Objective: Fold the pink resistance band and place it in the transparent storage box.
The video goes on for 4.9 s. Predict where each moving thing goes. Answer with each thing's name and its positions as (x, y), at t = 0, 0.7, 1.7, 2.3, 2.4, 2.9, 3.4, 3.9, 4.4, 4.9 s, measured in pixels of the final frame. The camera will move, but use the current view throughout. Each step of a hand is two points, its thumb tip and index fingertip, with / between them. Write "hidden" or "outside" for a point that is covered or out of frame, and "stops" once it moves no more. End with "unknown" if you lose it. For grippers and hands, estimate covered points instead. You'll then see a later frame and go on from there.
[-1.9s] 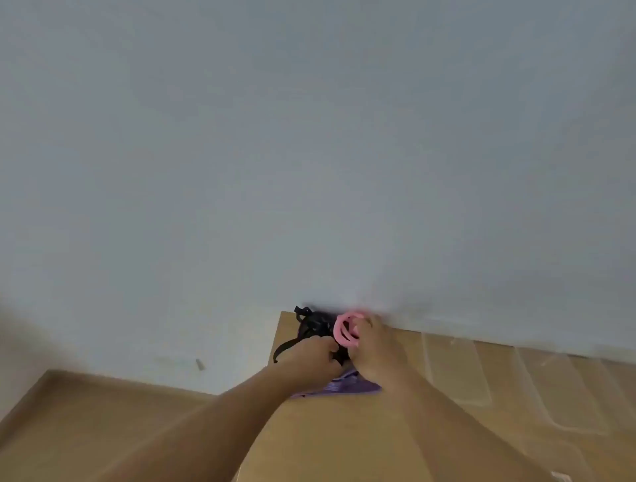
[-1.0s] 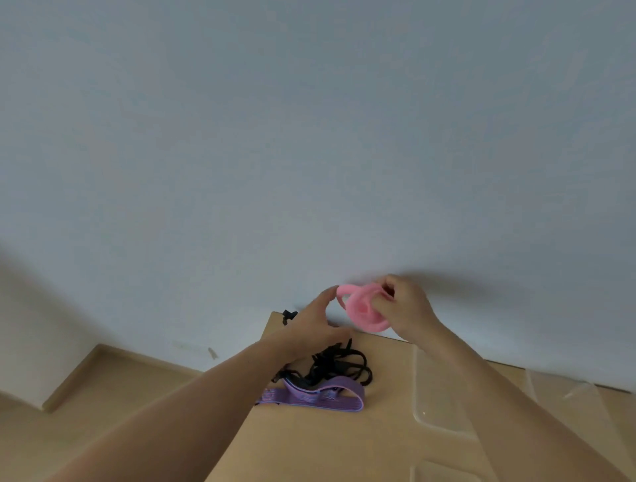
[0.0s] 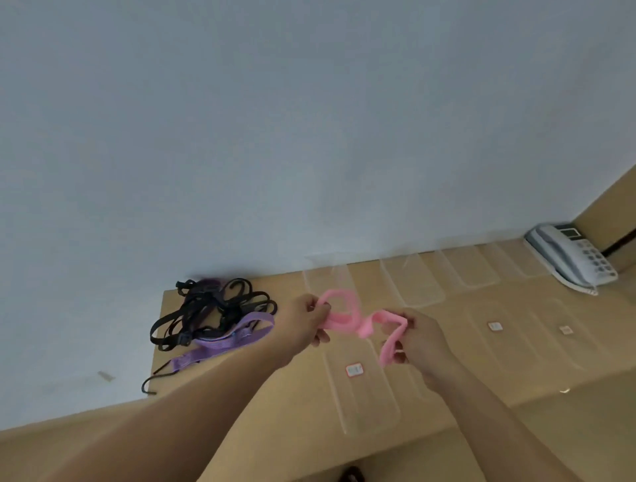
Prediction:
pink resistance band: (364, 324) (392, 289) (368, 367) (361, 368) (361, 369) (355, 362) (316, 319) stops
black bungee cord with hooks: (211, 310) (211, 310) (211, 310) (211, 310) (211, 310) (211, 310) (211, 310) (188, 307) (194, 304) (223, 254)
left hand: (324, 307)/(326, 315) (373, 329)/(363, 307) (355, 352)/(360, 353) (343, 362)/(328, 344) (343, 372)/(328, 341) (334, 365)/(330, 341) (250, 334)/(252, 319) (164, 325)/(153, 301) (186, 340)/(184, 332) (208, 266)/(207, 251)
right hand: (389, 330)/(378, 318) (388, 285)/(379, 295) (371, 370)/(368, 371) (368, 382)/(373, 371) (372, 395)/(376, 377) (361, 374)/(363, 354) (301, 346)/(298, 330) (210, 304)/(216, 289) (219, 301)/(211, 296) (245, 253)/(237, 244)

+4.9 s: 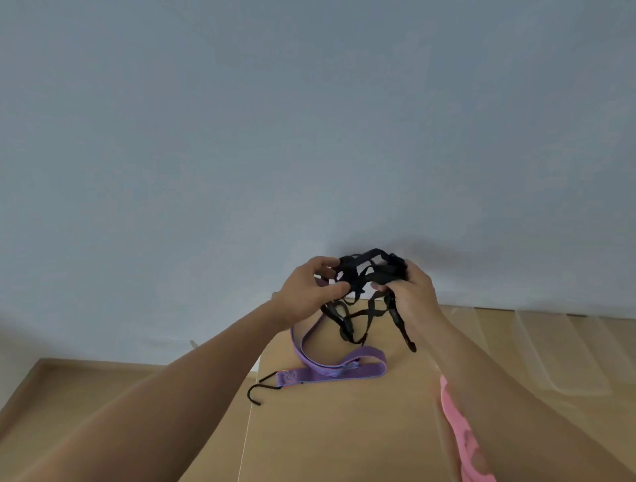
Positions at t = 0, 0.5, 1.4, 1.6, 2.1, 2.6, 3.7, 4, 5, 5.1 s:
black bungee cord with hooks: (369, 283) (385, 294) (353, 324) (340, 328) (356, 317) (366, 321) outside outside outside outside
purple bungee strap with hooks: (328, 366) (340, 354) (269, 362) (269, 365) (275, 354) (323, 336) outside outside outside outside
left hand: (343, 289)/(341, 270) (318, 361)/(320, 357) (282, 329)/(271, 332) (284, 334)/(278, 338) (281, 332)/(281, 333) (342, 309)/(341, 308) outside/(624, 359) outside outside outside
right hand: (382, 282)/(378, 272) (392, 284)/(395, 274) (362, 327)/(376, 308) (328, 367)/(350, 302) (340, 321)/(342, 313) (345, 316)/(345, 311) outside outside outside outside

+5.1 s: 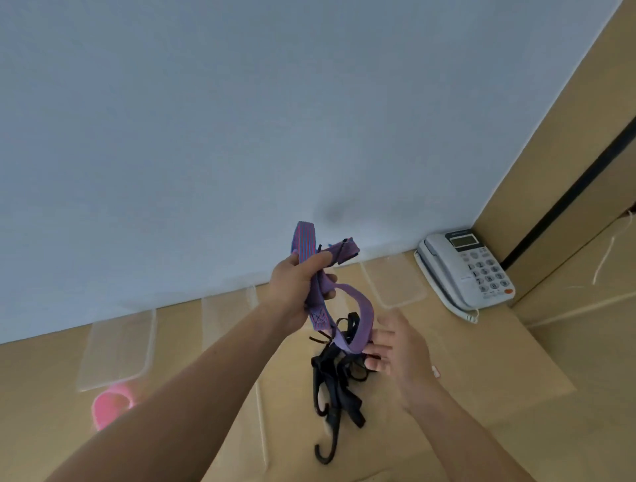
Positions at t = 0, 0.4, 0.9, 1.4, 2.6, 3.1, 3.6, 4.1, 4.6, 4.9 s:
purple bungee strap with hooks: (326, 289) (451, 332) (465, 360) (452, 348) outside hidden hidden hidden hidden hidden
left hand: (329, 259)/(325, 261) (445, 335)/(442, 329) (465, 364)/(454, 356) (429, 376)/(420, 365) outside unknown
right hand: (384, 312)/(369, 326) (457, 299)/(431, 307) (442, 342)/(441, 323) (435, 342)/(448, 333) outside unknown

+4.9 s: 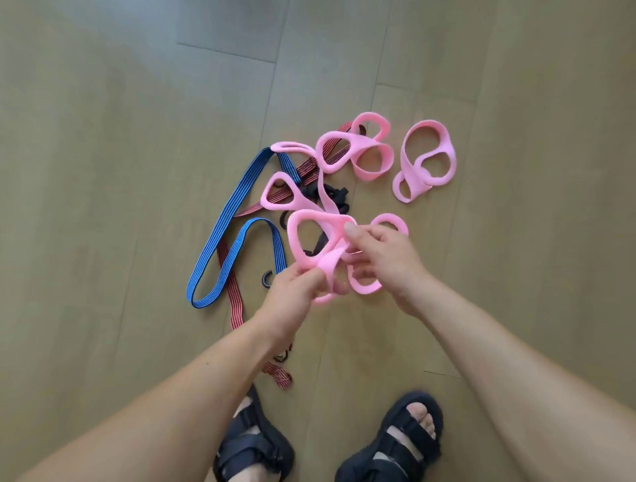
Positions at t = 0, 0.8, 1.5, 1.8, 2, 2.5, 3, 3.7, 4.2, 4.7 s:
pink resistance band: (322, 248) (439, 248) hidden hidden hidden hidden hidden hidden hidden hidden
pink resistance band: (301, 202) (606, 235) hidden hidden hidden hidden hidden hidden hidden hidden
left hand: (326, 289)/(340, 279) (482, 359)/(486, 236) unknown
right hand: (345, 225)/(340, 246) (517, 239)/(572, 268) unknown

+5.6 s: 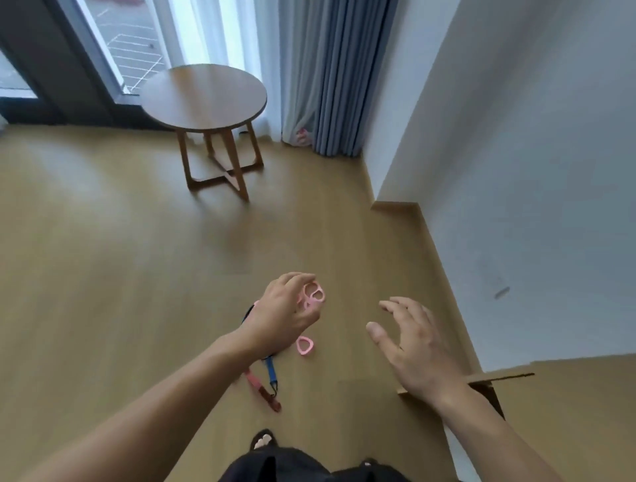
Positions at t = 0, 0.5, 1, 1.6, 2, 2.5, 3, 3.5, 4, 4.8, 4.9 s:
pink resistance band: (305, 343) (305, 343) (305, 343) (274, 324) (276, 321) (283, 306) (319, 224) (346, 225) (389, 288) outside outside
pink resistance band: (288, 298) (288, 298) (288, 298) (288, 298) (285, 298) (292, 293) (320, 208) (373, 201) (449, 239) outside outside
left hand: (319, 300)/(314, 274) (274, 286)/(264, 282) (273, 316)/(271, 318) (279, 319)/(281, 321) (275, 316)/(277, 319) (285, 299)/(279, 292) (324, 206)/(326, 206) (360, 170)/(361, 176) (438, 239)/(416, 251) outside outside
right hand: (371, 322)/(379, 299) (316, 274)/(319, 267) (292, 319)/(295, 316) (278, 323)/(280, 325) (288, 300)/(281, 286) (296, 289)/(292, 291) (328, 207)/(320, 204) (370, 174)/(361, 169) (467, 187)/(437, 198) outside unknown

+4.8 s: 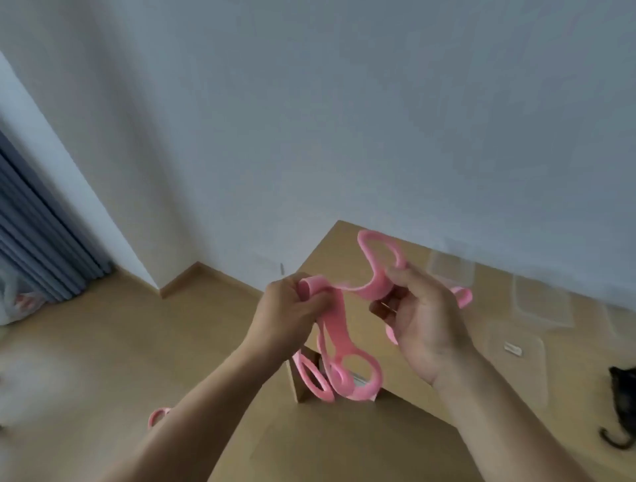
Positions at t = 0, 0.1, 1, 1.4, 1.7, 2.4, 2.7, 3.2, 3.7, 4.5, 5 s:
pink resistance band: (333, 338) (355, 315) (492, 286) (527, 347) (514, 360) (522, 357) (517, 361) (506, 349) (506, 349) hidden hidden
pink resistance band: (370, 283) (387, 288) (516, 308) (556, 361) (548, 375) (547, 364) (544, 366) (528, 351) (528, 351) hidden hidden
left hand: (330, 293)/(334, 301) (364, 276)/(370, 280) (533, 262)/(544, 260) (549, 321)/(543, 327) (518, 342)/(520, 342) (512, 338)/(495, 318) (513, 366)/(497, 347) (484, 327)/(476, 312) (271, 348)/(261, 327) outside outside
right hand: (385, 268)/(374, 266) (447, 270)/(406, 280) (503, 289)/(497, 288) (541, 332)/(536, 340) (531, 340)/(528, 353) (542, 351)/(547, 349) (548, 360)/(549, 354) (516, 330)/(512, 320) (295, 334)/(296, 313) (69, 426)/(73, 409) (134, 436)/(137, 428)

